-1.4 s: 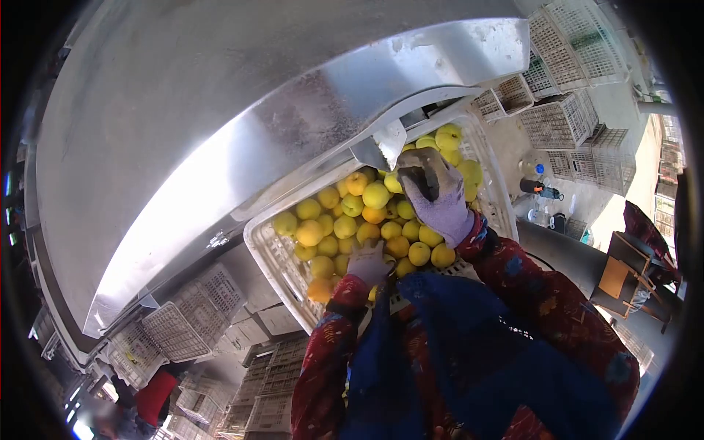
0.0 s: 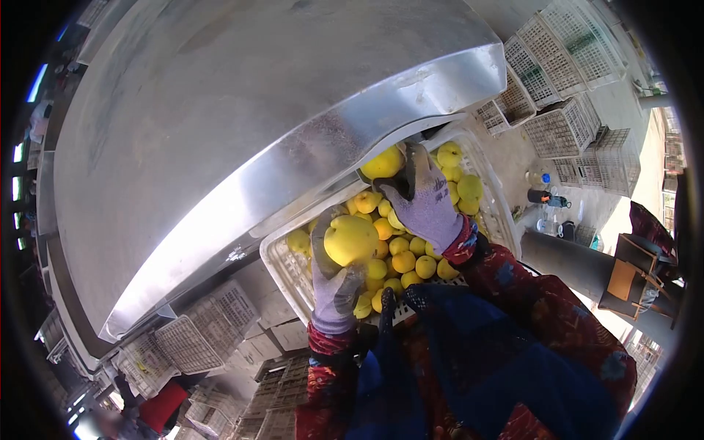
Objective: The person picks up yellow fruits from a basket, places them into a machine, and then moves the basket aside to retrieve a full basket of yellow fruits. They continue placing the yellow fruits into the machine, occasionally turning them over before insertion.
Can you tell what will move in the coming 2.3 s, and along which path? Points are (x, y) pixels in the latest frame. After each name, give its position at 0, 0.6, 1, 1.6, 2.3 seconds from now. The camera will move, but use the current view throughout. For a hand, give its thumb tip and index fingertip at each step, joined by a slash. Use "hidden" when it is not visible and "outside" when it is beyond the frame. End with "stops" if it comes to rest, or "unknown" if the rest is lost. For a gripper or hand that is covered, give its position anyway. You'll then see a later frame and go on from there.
yellow fruit: (351, 240) (384, 182) hidden hidden hidden
yellow fruit: hidden hidden (398, 214) (389, 218) (383, 168)
yellow fruit: hidden hidden hidden (362, 257) (352, 235)
left hand: (363, 269)/(333, 213) (375, 235)/(346, 195) (387, 279)/(373, 253) (374, 266)/(359, 245) (343, 255)/(331, 214)
right hand: (381, 188)/(401, 142) (382, 211)/(401, 161) (399, 155)/(411, 126) (395, 230)/(389, 203) (378, 194)/(402, 148)

